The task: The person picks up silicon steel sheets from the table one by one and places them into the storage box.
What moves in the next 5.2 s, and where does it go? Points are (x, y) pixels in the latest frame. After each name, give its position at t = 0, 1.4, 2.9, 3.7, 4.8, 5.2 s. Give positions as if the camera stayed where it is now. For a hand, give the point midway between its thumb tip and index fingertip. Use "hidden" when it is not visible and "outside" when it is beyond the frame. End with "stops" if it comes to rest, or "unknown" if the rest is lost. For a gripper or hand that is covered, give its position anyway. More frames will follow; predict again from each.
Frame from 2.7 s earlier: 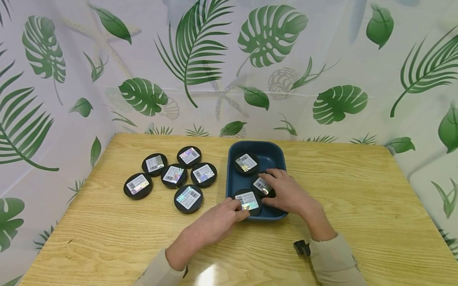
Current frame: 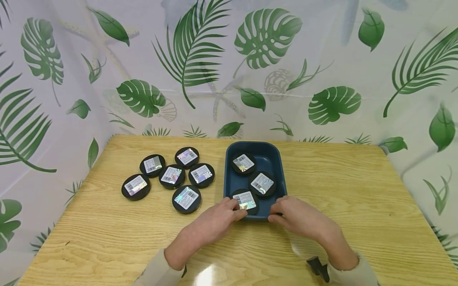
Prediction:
left hand: (247, 211) (246, 211) (220, 183) (177, 168) (161, 172) (159, 180)

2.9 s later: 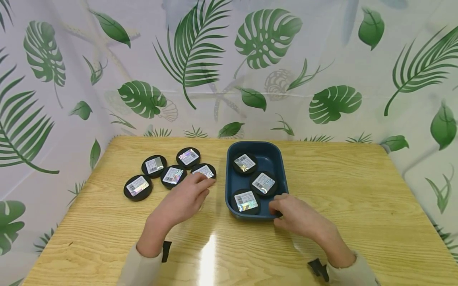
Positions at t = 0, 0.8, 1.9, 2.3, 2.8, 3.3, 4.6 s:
left hand: (221, 183) (179, 168) (162, 172) (161, 180) (160, 182) (161, 183) (162, 189)

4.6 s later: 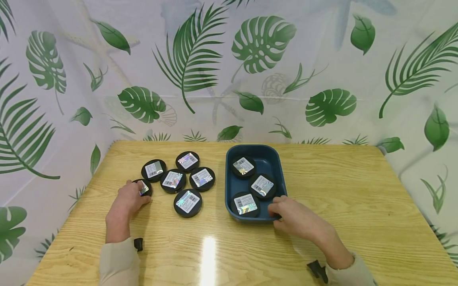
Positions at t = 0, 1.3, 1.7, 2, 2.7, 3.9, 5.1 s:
black round disc with holographic label: (140, 189) (139, 191) (139, 194) (140, 196) (144, 198) (153, 189) (166, 184)
left hand: (161, 193) (161, 193) (161, 198) (161, 200) (165, 201) (173, 187) (186, 183)

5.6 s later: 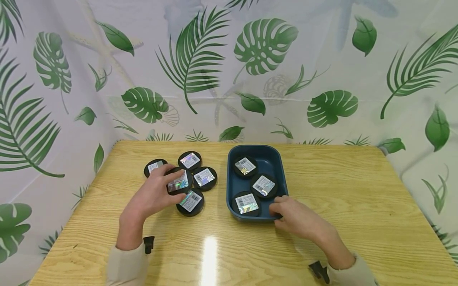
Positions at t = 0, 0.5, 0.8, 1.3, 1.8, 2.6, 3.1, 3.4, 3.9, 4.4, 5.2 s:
black round disc with holographic label: (178, 181) (190, 182) (198, 185) (208, 189) (215, 193) (229, 199) (235, 198) (238, 199) (243, 196) (244, 198) (245, 199)
left hand: (195, 181) (206, 182) (213, 185) (223, 190) (230, 194) (242, 198) (247, 198) (249, 198) (254, 195) (256, 197) (259, 195)

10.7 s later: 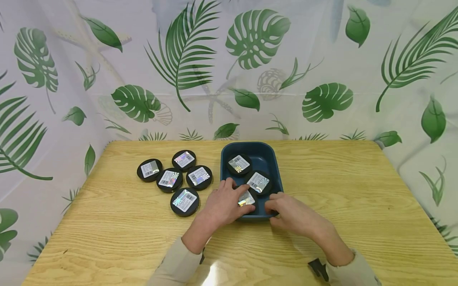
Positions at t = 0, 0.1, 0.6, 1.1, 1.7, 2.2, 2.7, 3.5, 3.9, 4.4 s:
left hand: (257, 191) (257, 191) (257, 191) (255, 190) (240, 176) (211, 163) (198, 166) (207, 174) (209, 175) (211, 176)

